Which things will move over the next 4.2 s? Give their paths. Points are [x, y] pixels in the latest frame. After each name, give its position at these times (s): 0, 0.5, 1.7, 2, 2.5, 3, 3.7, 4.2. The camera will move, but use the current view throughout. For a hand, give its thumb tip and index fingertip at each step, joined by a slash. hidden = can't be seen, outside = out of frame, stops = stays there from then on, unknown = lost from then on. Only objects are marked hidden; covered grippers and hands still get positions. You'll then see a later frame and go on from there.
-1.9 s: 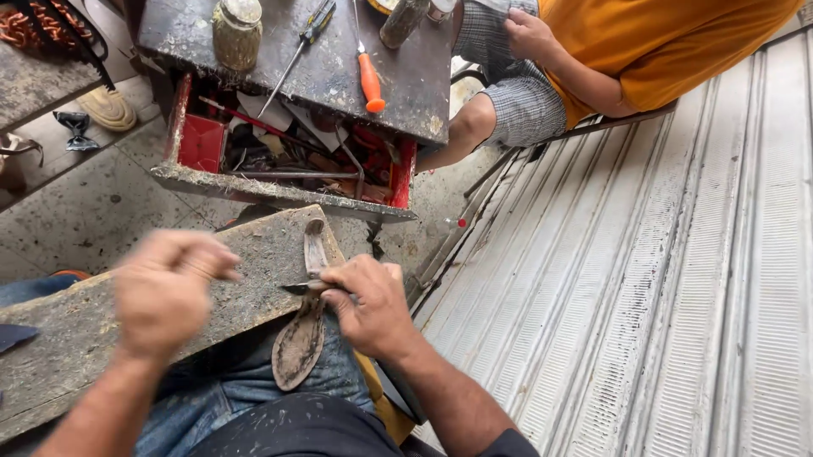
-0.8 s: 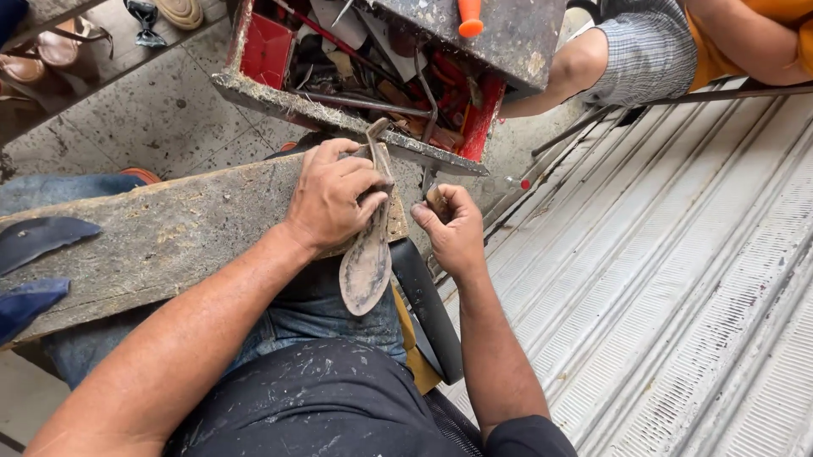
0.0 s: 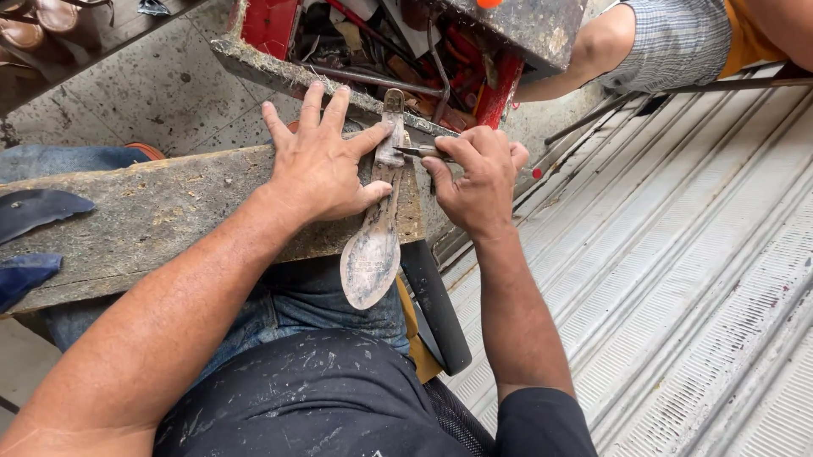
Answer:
worn brown shoe sole: [384, 203] [381, 203] [373, 203] [371, 205] [372, 202] [371, 202] [369, 204] [364, 207]
short cobbler's knife: [429, 152] [420, 163] [406, 167] [410, 173] [408, 162] [410, 152] [409, 143] [391, 175]
left hand: [393, 192]/[390, 124] [398, 182]/[399, 138] [389, 193]/[388, 136] [387, 194]/[384, 137] [386, 194]/[384, 134] [387, 194]/[380, 134] [387, 205]/[377, 128] [384, 209]/[373, 131]
right hand: [426, 157]/[436, 146] [418, 160]/[431, 158] [406, 167]/[421, 165] [407, 174]/[418, 172] [404, 163]/[422, 163] [409, 153]/[426, 152] [409, 149]/[420, 142] [391, 169]/[410, 178]

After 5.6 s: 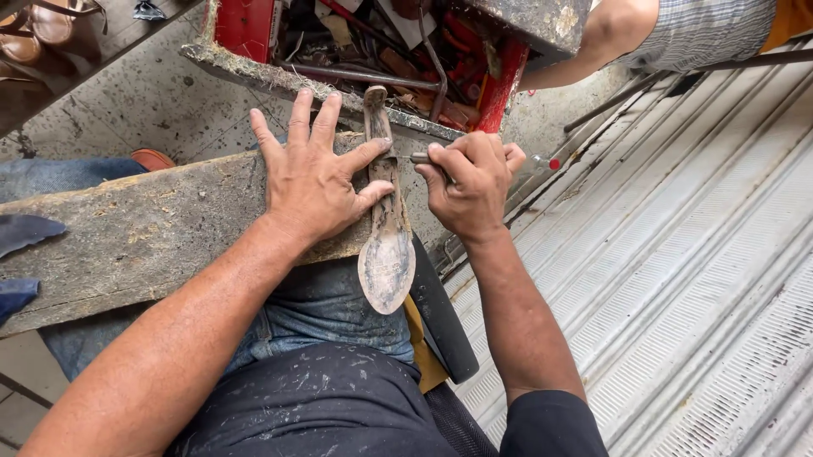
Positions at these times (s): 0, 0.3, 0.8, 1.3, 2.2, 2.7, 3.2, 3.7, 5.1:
worn brown shoe sole: [386, 203] [384, 207] [384, 210] [384, 216] [379, 220] stops
short cobbler's knife: [420, 157] [416, 155] [422, 166] [422, 153] [417, 170] [411, 161] [409, 183] [411, 170] [399, 179]
left hand: [393, 192]/[385, 142] [392, 196]/[383, 143] [392, 199]/[383, 141] [392, 201]/[374, 125] [394, 192]/[378, 128] [397, 201]/[381, 130] [398, 205]/[381, 132] stops
right hand: [417, 159]/[430, 155] [413, 156]/[426, 153] [412, 168]/[431, 163] [415, 157]/[430, 149] [415, 173]/[425, 165] [408, 163]/[422, 157] [410, 182]/[423, 176] [411, 169]/[428, 171] [398, 177]/[422, 179]

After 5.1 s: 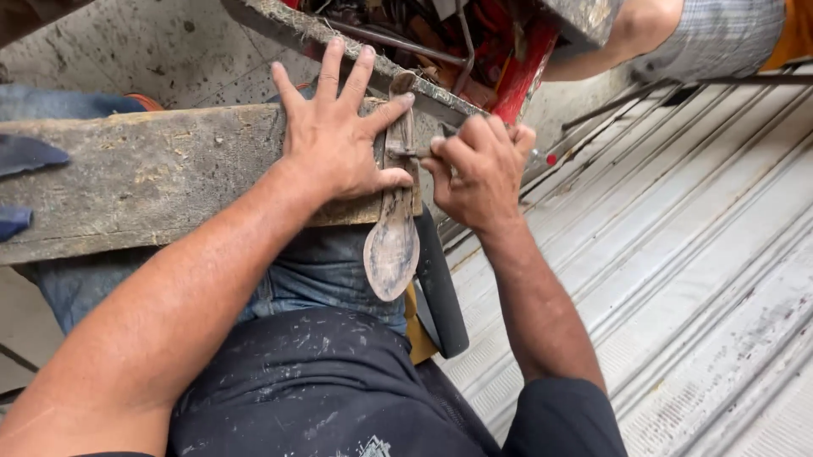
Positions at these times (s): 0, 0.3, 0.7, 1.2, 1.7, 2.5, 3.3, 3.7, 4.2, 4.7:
worn brown shoe sole: [398, 192] [397, 194] [398, 197] [394, 199] [394, 197] [395, 199] [407, 144] [403, 142] [395, 147] [386, 135]
short cobbler's knife: [424, 152] [426, 151] [437, 140] [424, 169] [426, 178] [428, 194] [448, 140] [437, 151] [447, 172] [421, 165]
left hand: [417, 182]/[408, 99] [414, 187]/[409, 105] [419, 187]/[409, 103] [415, 189]/[407, 106] [406, 226]/[406, 106] [391, 237]/[409, 107] [413, 197]/[415, 121] [404, 205]/[410, 125] [405, 192]/[402, 127] [400, 192]/[393, 112]
right hand: [425, 150]/[446, 156] [430, 157]/[443, 154] [432, 139]/[453, 142] [421, 167]/[436, 168] [432, 172]/[442, 183] [431, 192]/[441, 195] [447, 148]/[461, 136] [437, 153]/[451, 148] [445, 176]/[459, 169] [418, 161]/[436, 162]

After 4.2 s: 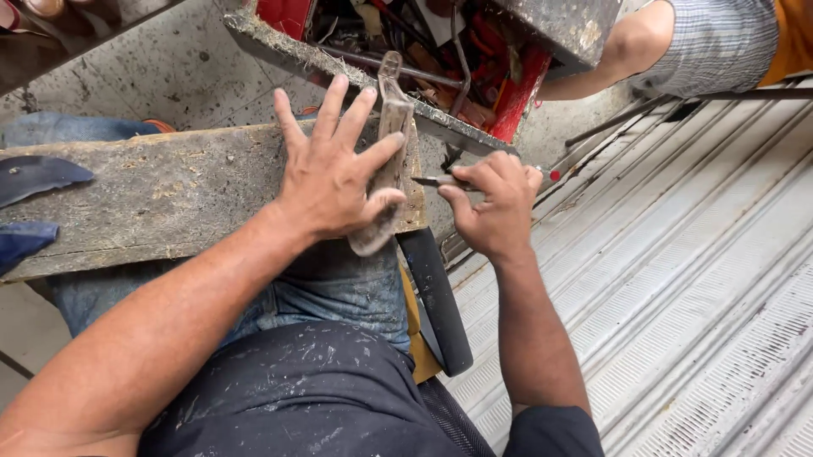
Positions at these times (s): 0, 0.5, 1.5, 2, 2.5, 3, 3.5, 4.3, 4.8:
worn brown shoe sole: [393, 159] [384, 147] [386, 150] [386, 151] [388, 152] [383, 151] [375, 170] [369, 161] [383, 145]
short cobbler's knife: [445, 183] [418, 175] [406, 196] [409, 196] [415, 177] [541, 180] hidden [381, 169] [480, 183]
left hand: [403, 202]/[399, 139] [398, 202]/[391, 124] [393, 221]/[391, 127] [389, 240]/[393, 126] [390, 240]/[395, 129] [377, 251]/[374, 135] [373, 224]/[380, 159] [377, 129]/[380, 132] [380, 203]/[376, 170]
right hand: [442, 186]/[456, 179] [415, 172]/[433, 173] [404, 195]/[420, 192] [423, 185]/[434, 200] [415, 182]/[428, 175] [548, 191]/[551, 161] unknown

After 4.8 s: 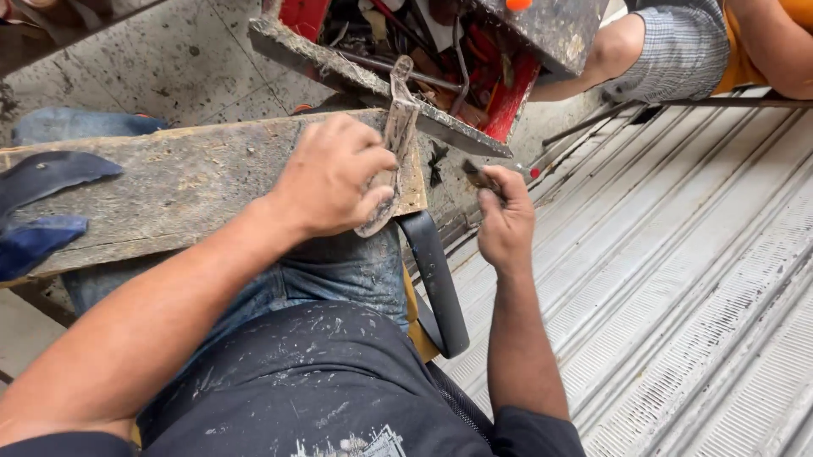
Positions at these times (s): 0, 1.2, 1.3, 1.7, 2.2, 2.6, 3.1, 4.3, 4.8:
short cobbler's knife: [480, 178] [422, 182] [429, 173] [419, 171] [462, 189] [446, 209] [456, 173] [440, 163] [431, 181]
left hand: [392, 196]/[388, 166] [394, 204]/[393, 98] [396, 203]/[393, 99] [389, 227]/[394, 106] [423, 233]/[409, 130] [407, 137]/[402, 119] [428, 208]/[395, 194] [412, 194]/[412, 127] [398, 226]/[409, 126]
right hand: [483, 191]/[481, 170] [421, 179]/[435, 182] [420, 165]/[438, 171] [416, 171]/[429, 173] [470, 199]/[470, 190] [454, 212]/[454, 201] [456, 180]/[462, 170] [446, 155]/[456, 163] [435, 184]/[447, 183]

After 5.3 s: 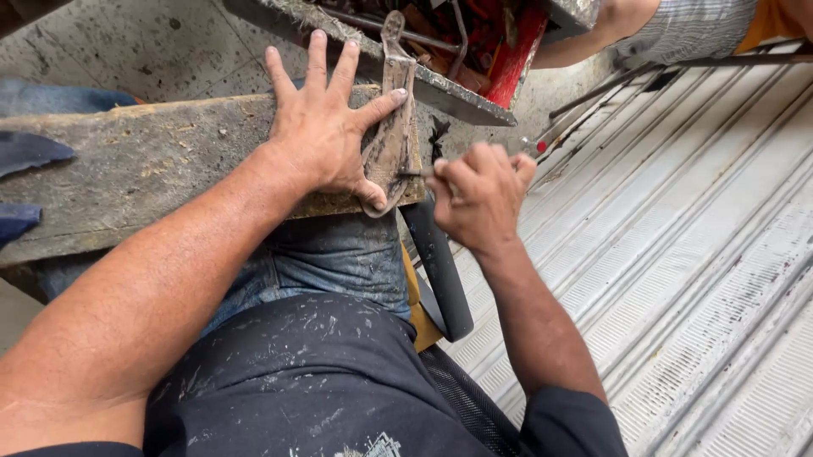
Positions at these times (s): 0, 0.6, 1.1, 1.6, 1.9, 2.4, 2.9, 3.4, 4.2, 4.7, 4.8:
worn brown shoe sole: [393, 119] [389, 108] [386, 102] [382, 101] [380, 102] [382, 103] [379, 96] [382, 100] [381, 105] stops
short cobbler's knife: [428, 174] [437, 136] [429, 134] [421, 175] [420, 166] [421, 168] [424, 118] [412, 115] [415, 135] [419, 130] [417, 139]
left hand: [389, 215]/[399, 94] [398, 210]/[388, 74] [403, 204]/[403, 100] [399, 212]/[401, 104] [396, 210]/[399, 101] [395, 213]/[400, 104] [411, 205]/[398, 76] [397, 176]/[391, 69] [389, 185]/[394, 75] stops
right hand: [434, 171]/[444, 179] [437, 141]/[447, 134] [431, 131]/[447, 137] [427, 176]/[435, 176] [434, 164]/[438, 171] [424, 165]/[434, 175] [428, 122]/[435, 114] [420, 117]/[427, 112] [420, 134]/[429, 141] [420, 131]/[437, 129] [421, 138]/[434, 139]

